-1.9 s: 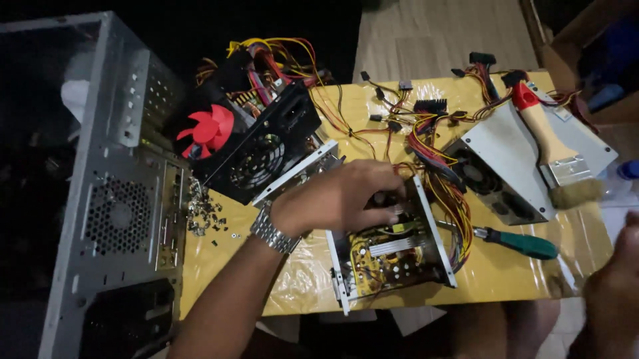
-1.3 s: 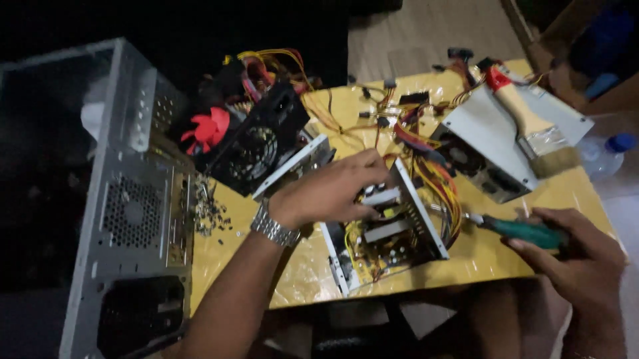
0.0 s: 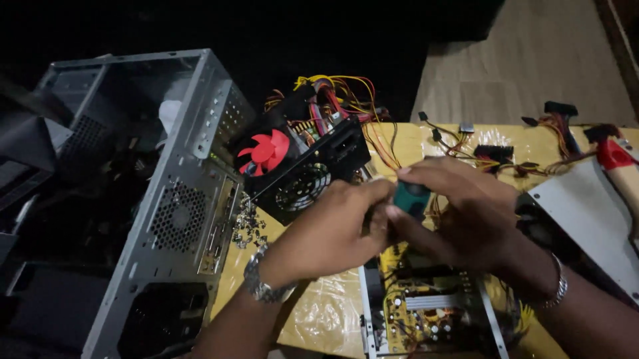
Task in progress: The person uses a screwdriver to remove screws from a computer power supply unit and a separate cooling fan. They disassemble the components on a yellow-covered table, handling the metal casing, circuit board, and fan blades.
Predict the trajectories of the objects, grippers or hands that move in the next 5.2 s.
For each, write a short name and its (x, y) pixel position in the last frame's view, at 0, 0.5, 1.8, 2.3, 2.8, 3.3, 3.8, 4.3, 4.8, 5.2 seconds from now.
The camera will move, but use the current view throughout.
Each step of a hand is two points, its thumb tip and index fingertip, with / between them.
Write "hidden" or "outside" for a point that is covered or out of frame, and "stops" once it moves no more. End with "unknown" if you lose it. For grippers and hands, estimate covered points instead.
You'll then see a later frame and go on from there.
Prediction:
green-handled screwdriver: (408, 202) (417, 196) (415, 213) (415, 218) (418, 221) (420, 221) (407, 228) (405, 212) stops
left hand: (388, 229)/(399, 214) (369, 242)/(367, 253) (391, 239)/(400, 244) (383, 236)/(380, 254) (389, 233)/(369, 247) (387, 241)/(375, 250) (395, 243)/(385, 244) (403, 240)/(402, 224) (405, 233)/(391, 220) (405, 232)/(398, 204)
right hand: (387, 213)/(399, 178) (385, 211)/(403, 183) (383, 227)/(401, 191) (380, 234)/(405, 202) (374, 236)/(409, 208) (367, 242)/(422, 207) (367, 234)/(391, 215) (398, 224)/(376, 182) (396, 220)/(378, 185) (389, 222)/(380, 178)

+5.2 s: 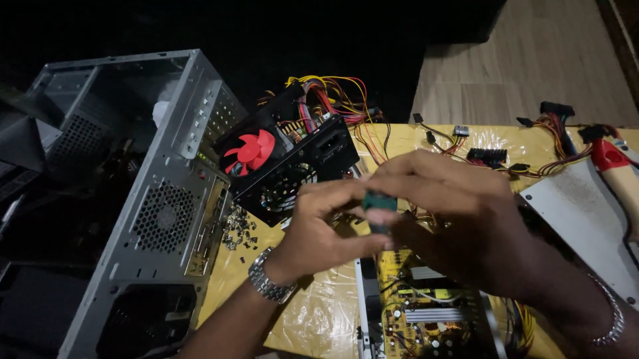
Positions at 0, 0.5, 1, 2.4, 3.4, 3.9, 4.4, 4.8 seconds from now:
green-handled screwdriver: (379, 209) (408, 202) (575, 215) outside outside outside outside (410, 347)
open power supply with yellow circuit board: (423, 307) (423, 307) (425, 314) (436, 332) (434, 321) stops
left hand: (391, 234)/(385, 206) (397, 257)/(401, 225) (396, 259)/(391, 273) (358, 274)/(363, 276) outside/(394, 321) outside/(386, 307) outside/(386, 348) outside/(394, 339)
right hand: (372, 223)/(363, 178) (415, 181)/(408, 158) (590, 166)/(588, 130) outside outside outside outside outside/(402, 327)

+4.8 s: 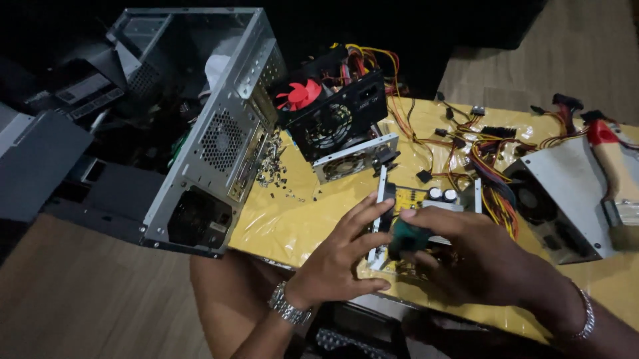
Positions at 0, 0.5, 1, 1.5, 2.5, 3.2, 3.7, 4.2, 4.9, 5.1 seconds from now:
green-handled screwdriver: (407, 237) (413, 236) (406, 246) (413, 251) (408, 261) (405, 256) (411, 239) (412, 247) (428, 252) (436, 260)
left hand: (395, 283)/(394, 241) (394, 272)/(398, 240) (395, 273)/(395, 241) (390, 261)/(406, 229) (404, 269)/(406, 255) (409, 272)/(407, 252) (409, 276)/(401, 219) (388, 282)/(381, 274) (387, 279)/(389, 262) (395, 284)/(392, 268)
right hand: (412, 259)/(404, 213) (419, 259)/(418, 214) (404, 272)/(406, 227) (406, 273)/(397, 230) (407, 280)/(398, 239) (403, 272)/(398, 237) (404, 260)/(405, 212) (403, 264)/(419, 229) (419, 261)/(439, 223) (431, 269)/(450, 226)

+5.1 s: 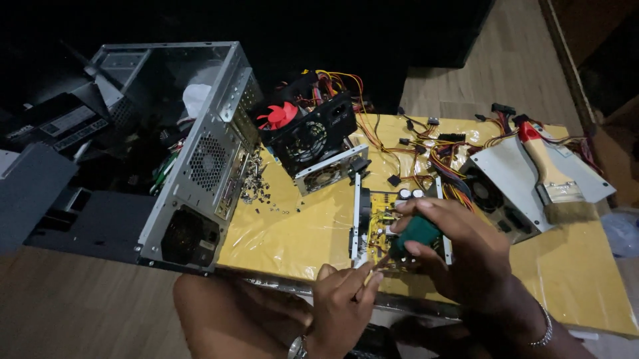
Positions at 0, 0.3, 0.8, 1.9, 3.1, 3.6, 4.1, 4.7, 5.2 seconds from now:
green-handled screwdriver: (409, 239) (457, 238) (515, 294) (449, 259) (484, 255) (488, 250) (494, 243) (483, 236) (482, 226)
left hand: (380, 277)/(375, 263) (360, 275)/(363, 283) (315, 226)/(306, 210) (426, 278)/(431, 261) (404, 299)/(398, 246) (400, 288)/(396, 248) (398, 287)/(397, 251) (453, 260)/(463, 210) (472, 250)/(484, 239)
right hand: (407, 248)/(417, 209) (465, 242)/(493, 199) (514, 299)/(572, 272) (448, 271)/(442, 255) (463, 260)/(507, 240) (463, 259)/(500, 238) (466, 251)/(494, 220) (461, 243)/(480, 207) (466, 247)/(487, 207)

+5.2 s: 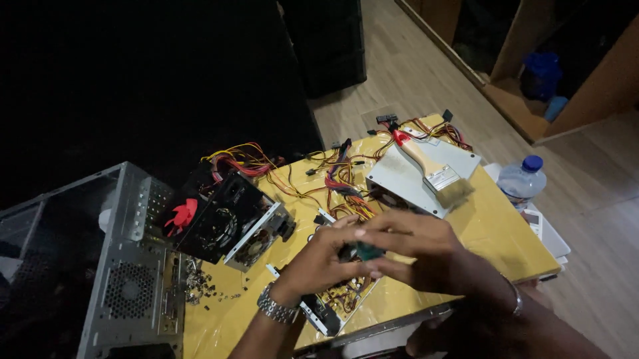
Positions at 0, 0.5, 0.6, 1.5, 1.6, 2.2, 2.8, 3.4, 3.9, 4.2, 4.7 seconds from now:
green-handled screwdriver: (366, 251) (371, 250) (371, 258) (370, 254) (371, 247) (371, 259) (368, 265) (398, 255) (410, 279) (441, 260) (444, 240)
left hand: (378, 269)/(384, 255) (384, 271)/(389, 252) (385, 272)/(391, 248) (386, 272)/(390, 242) (383, 264)/(383, 251) (387, 283)/(378, 254) (387, 278)/(382, 255) (352, 275)/(363, 238) (360, 316)/(349, 306) (326, 336)/(326, 335) (225, 297)/(219, 282)
right hand: (367, 272)/(358, 236) (374, 257)/(357, 235) (376, 260)/(356, 238) (373, 268)/(358, 236) (379, 254)/(362, 232) (369, 275)/(361, 243) (373, 263)/(362, 245) (401, 264)/(404, 237) (451, 280)/(472, 238) (470, 275)/(480, 225) (472, 222)/(464, 196)

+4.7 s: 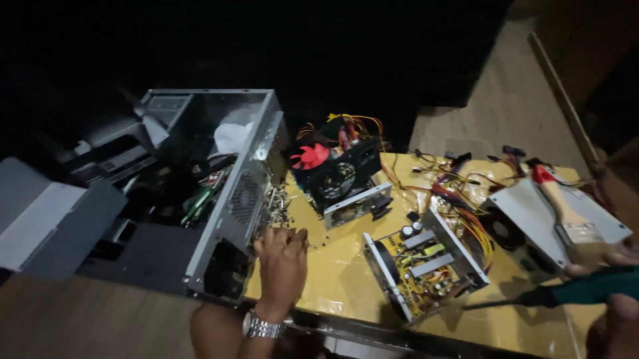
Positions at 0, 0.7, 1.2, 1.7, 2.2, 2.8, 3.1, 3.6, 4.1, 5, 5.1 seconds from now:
green-handled screwdriver: (564, 293) (532, 201) (468, 178) (487, 192) (472, 189) (470, 188) (466, 193) (469, 192) (473, 192) (474, 197) (472, 201)
left hand: (307, 244)/(307, 230) (394, 278)/(375, 214) (428, 220)/(434, 202) (432, 244)/(433, 232) (431, 246)/(441, 232) (417, 245)/(415, 235) (431, 252)/(431, 236) (421, 250)/(432, 236) (424, 250)/(433, 236) (430, 253)/(433, 236) (431, 254)/(433, 237)
right hand: (618, 290)/(607, 261) (550, 196)/(577, 159) (465, 195)/(482, 158) (492, 216)/(506, 171) (473, 197)/(484, 168) (473, 191)/(479, 168) (466, 196)/(473, 170) (468, 194)/(478, 169) (469, 196)/(479, 170) (448, 206)/(480, 177) (444, 207)/(475, 178)

